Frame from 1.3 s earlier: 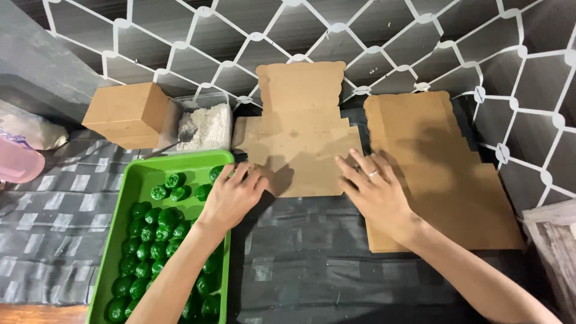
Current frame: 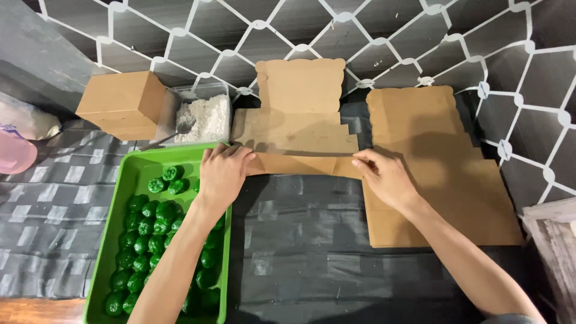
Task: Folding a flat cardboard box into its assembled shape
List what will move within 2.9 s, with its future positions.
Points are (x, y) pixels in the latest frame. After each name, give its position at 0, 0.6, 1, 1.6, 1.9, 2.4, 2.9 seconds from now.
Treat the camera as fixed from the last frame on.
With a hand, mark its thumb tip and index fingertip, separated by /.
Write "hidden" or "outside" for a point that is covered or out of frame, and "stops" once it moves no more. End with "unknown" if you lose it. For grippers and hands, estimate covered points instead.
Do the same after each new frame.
flat brown cardboard box blank: (300, 128) (301, 127) (300, 124) (308, 115) stops
left hand: (252, 155)/(248, 155) (255, 156)/(251, 155) (258, 150)/(254, 149) (268, 138)/(264, 136) (275, 144)/(269, 134) (292, 163)/(293, 144) (270, 155)/(302, 138)
right hand: (356, 163)/(351, 159) (355, 162)/(358, 165) (357, 151)/(357, 154) (357, 139)/(352, 129) (354, 143)/(349, 129) (335, 163)/(329, 136) (350, 149)/(330, 145)

